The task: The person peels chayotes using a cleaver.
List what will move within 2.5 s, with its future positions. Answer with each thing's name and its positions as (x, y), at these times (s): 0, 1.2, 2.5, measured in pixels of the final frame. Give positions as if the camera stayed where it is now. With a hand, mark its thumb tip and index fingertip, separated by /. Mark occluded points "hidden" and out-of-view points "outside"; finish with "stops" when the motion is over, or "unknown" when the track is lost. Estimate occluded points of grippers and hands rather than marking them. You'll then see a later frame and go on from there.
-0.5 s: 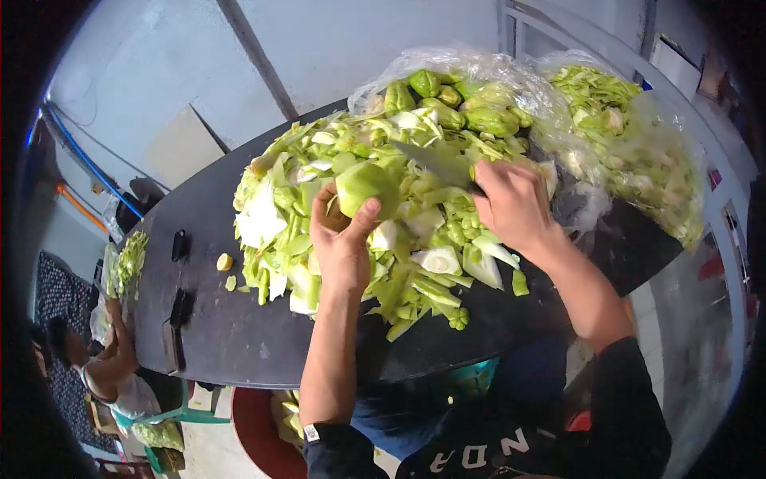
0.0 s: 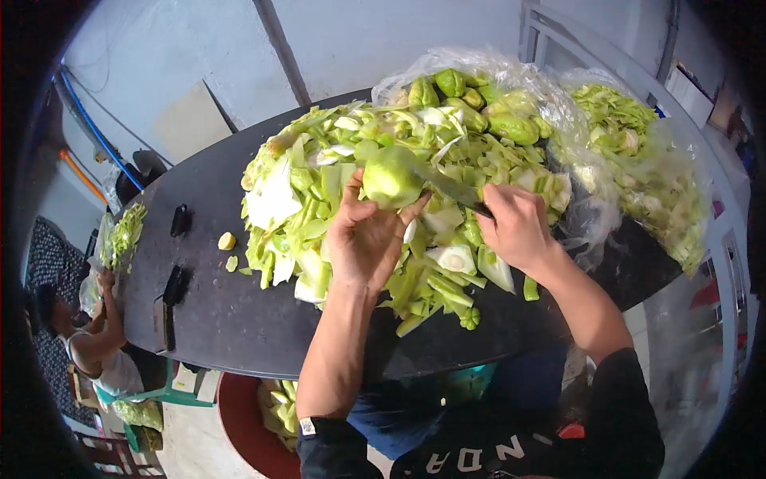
partly peeled green chayote: (394, 176) (391, 187) (410, 190)
left hand: (373, 198)/(371, 162) (420, 208)/(376, 162) (440, 231)/(389, 155)
right hand: (481, 214)/(487, 205) (487, 213)/(494, 214) (498, 212)/(498, 204)

